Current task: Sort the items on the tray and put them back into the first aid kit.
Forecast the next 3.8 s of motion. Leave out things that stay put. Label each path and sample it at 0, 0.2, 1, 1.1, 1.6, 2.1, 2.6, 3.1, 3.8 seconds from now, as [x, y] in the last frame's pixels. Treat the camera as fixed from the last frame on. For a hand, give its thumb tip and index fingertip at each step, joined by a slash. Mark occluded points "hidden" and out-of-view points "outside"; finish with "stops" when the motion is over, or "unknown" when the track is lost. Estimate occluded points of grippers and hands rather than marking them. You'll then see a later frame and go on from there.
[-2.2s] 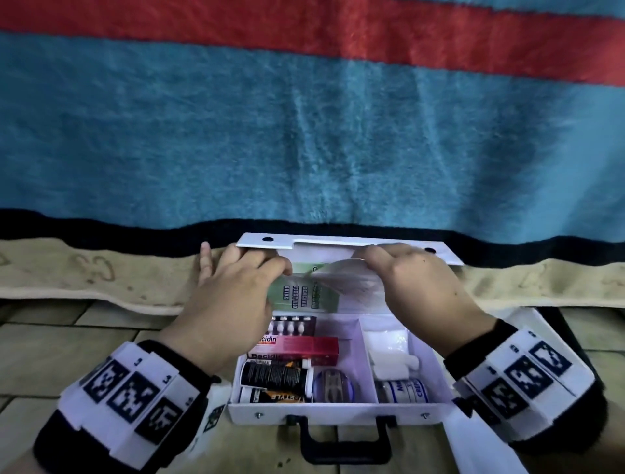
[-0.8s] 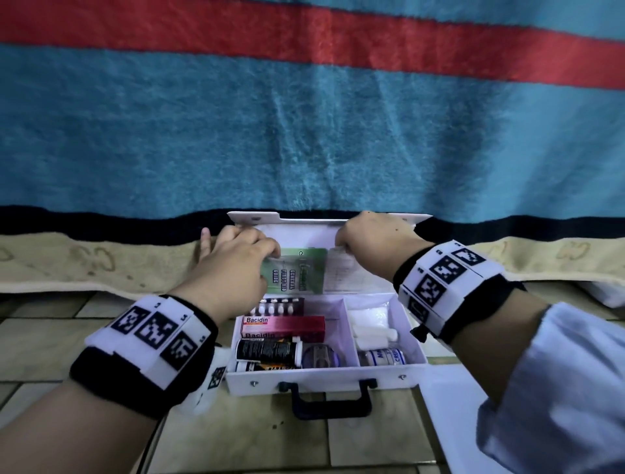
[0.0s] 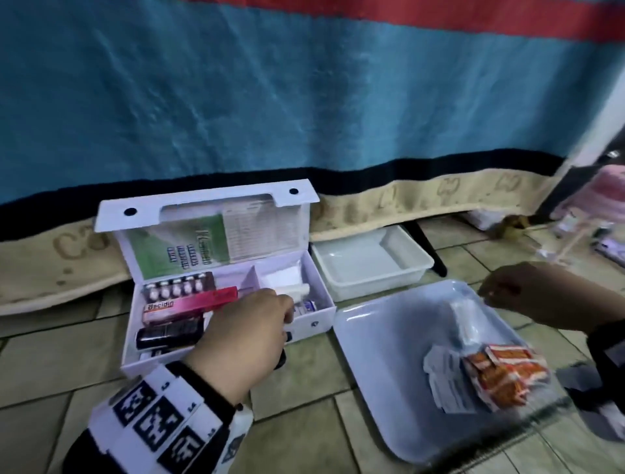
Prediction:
white gauze roll: [467, 322] [471, 318] [310, 258] [292, 270] [277, 276] [284, 278] stops
orange adhesive bandage: hidden hidden hidden hidden hidden hidden [465, 359] [414, 331] [300, 276]
left hand: [285, 327]/[293, 318] [276, 327]/[288, 322] [237, 323]/[238, 334] [237, 322]/[238, 334] [236, 320]/[239, 327] [241, 319]/[240, 326] [247, 330]/[239, 335] [245, 328]/[241, 336] [243, 322]/[240, 333]
right hand: [486, 305]/[484, 300] [465, 334]/[468, 313] [333, 258]/[305, 241] [320, 258]/[287, 245] [300, 286]/[287, 282] [372, 287]/[358, 268] [431, 384]/[451, 339] [394, 359]/[399, 318] [308, 267]/[305, 268]

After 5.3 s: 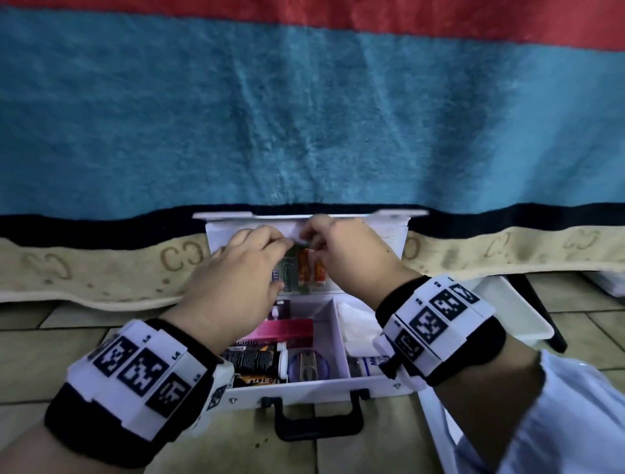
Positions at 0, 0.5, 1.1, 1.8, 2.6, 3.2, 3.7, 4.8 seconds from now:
orange adhesive bandage: hidden hidden [499, 423] [518, 409] [344, 237] [337, 226] [341, 258] [330, 266]
left hand: [288, 279]/[296, 234] [324, 287]/[330, 237] [431, 397]/[439, 367] [417, 383]/[418, 347] [311, 284]/[310, 220] [305, 281]/[314, 243] [307, 279]/[317, 243] [314, 278]/[323, 225]
right hand: [320, 253]/[297, 239] [388, 258]/[375, 250] [488, 441]/[484, 424] [510, 456]/[514, 427] [352, 238]/[359, 234] [346, 214]/[345, 212] [341, 242]/[330, 247] [349, 240]/[344, 232]

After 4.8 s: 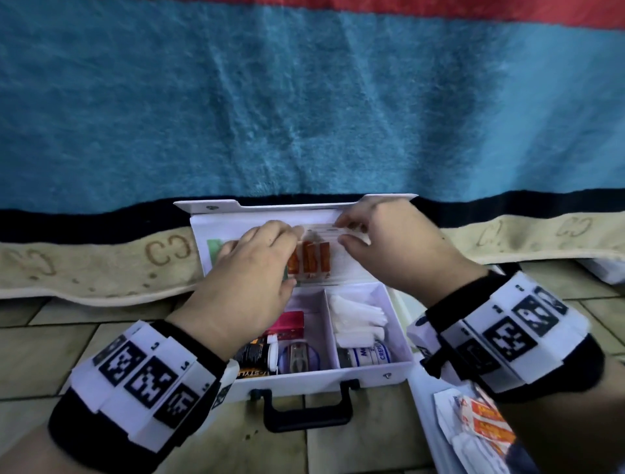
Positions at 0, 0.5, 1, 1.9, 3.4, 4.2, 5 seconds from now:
orange adhesive bandage: hidden [508, 389] [492, 388] [479, 381] [346, 253] [338, 258] [338, 264]
left hand: [301, 270]/[310, 216] [393, 374]/[402, 350] [377, 360]/[405, 358] [382, 363]/[404, 360] [306, 266]/[318, 225] stops
right hand: [337, 230]/[332, 223] [507, 393]/[498, 378] [488, 427]/[485, 406] [474, 367]/[466, 363] [339, 238]/[353, 255] [341, 230]/[343, 242] [331, 232]/[334, 245]

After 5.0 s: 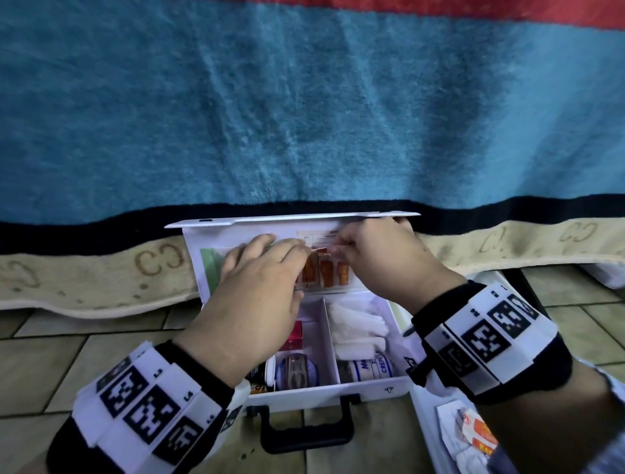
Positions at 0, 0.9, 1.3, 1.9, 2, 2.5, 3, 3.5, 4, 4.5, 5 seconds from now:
orange adhesive bandage: hidden outside [564, 462] [583, 448] [531, 412] [376, 218] [358, 245] [354, 265] [350, 270] stops
left hand: [308, 280]/[317, 231] [376, 325]/[387, 281] [364, 381]/[377, 380] [364, 375]/[376, 351] [331, 333]/[342, 308] [298, 277]/[321, 230] [305, 279]/[328, 236] [308, 281]/[326, 233] [307, 282]/[327, 232] [332, 291]/[344, 232] [343, 388]/[361, 383]
right hand: [329, 240]/[333, 254] [466, 297]/[460, 292] [524, 461]/[526, 444] [544, 448]/[558, 443] [497, 413]/[511, 411] [378, 219]/[368, 208] [369, 240]/[354, 237] [361, 247]/[352, 249] [362, 241]/[346, 246] [429, 283]/[415, 275] [470, 417]/[470, 410]

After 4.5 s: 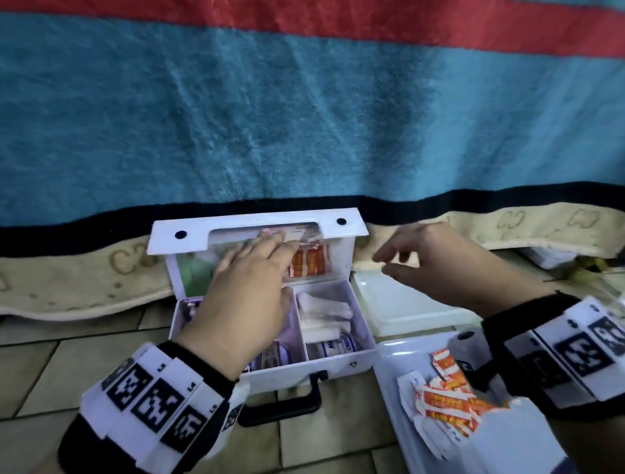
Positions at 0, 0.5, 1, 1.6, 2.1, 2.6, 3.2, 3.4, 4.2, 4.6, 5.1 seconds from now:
orange adhesive bandage: hidden [433, 391] [425, 358] [322, 201] [326, 230] [327, 248] [328, 254] [329, 255] stops
orange adhesive bandage: hidden hidden hidden hidden hidden hidden hidden hidden [457, 411] [451, 403] [469, 415]
left hand: [296, 277]/[306, 224] [311, 363]/[327, 358] [316, 350]/[320, 335] [283, 277]/[288, 233] [282, 280]/[293, 237] [284, 280]/[292, 235] [285, 279]/[292, 233] [286, 279]/[291, 232] [351, 299]/[343, 252] [377, 323]/[372, 278] [378, 325]/[371, 280]
right hand: [381, 265]/[369, 259] [425, 384]/[426, 378] [415, 369]/[426, 359] [331, 203]/[329, 199] [341, 224]/[318, 225] [341, 228]/[323, 233] [335, 229]/[317, 233] [340, 231]/[315, 234] [481, 382]/[467, 374] [454, 409]/[447, 376] [476, 406]/[474, 412]

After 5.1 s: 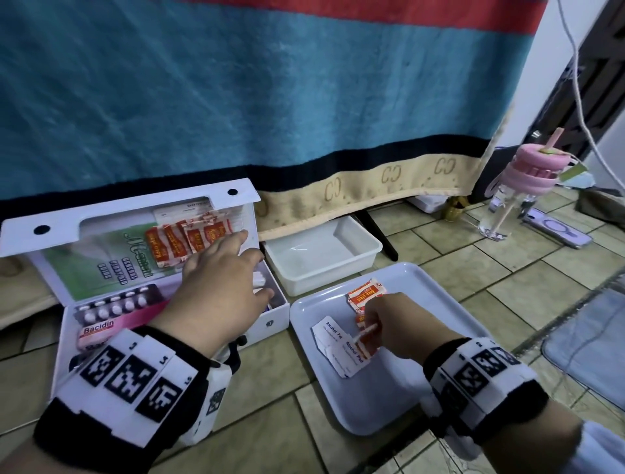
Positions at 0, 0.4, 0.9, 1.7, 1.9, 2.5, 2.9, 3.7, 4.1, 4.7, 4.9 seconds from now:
orange adhesive bandage: [369, 337] [321, 279] [199, 211] [183, 234] [184, 238] [183, 239] [186, 238] [192, 234] [192, 234] [192, 234] hidden
orange adhesive bandage: hidden [380, 330] [380, 330] [380, 330] [380, 330] [380, 330] [380, 330] [385, 334] [394, 333] [212, 274] [125, 247]
left hand: [278, 280]/[269, 243] [243, 278]/[232, 241] [151, 265]/[127, 199] [150, 268]/[148, 221] [155, 252]/[146, 204] [174, 257]/[153, 199] [201, 264]/[193, 218] [282, 339]/[267, 327] [284, 337]/[270, 322] [121, 305]/[107, 285] [54, 261]/[46, 196]
right hand: [375, 329]/[371, 334] [319, 271]/[326, 283] [196, 211]/[198, 206] [170, 212]/[176, 214] [182, 211]/[191, 225] [176, 213]/[191, 229] [317, 215]/[303, 221] [392, 328]/[387, 313] [396, 340]/[402, 329] [220, 267]/[208, 259] [134, 248]/[126, 236]

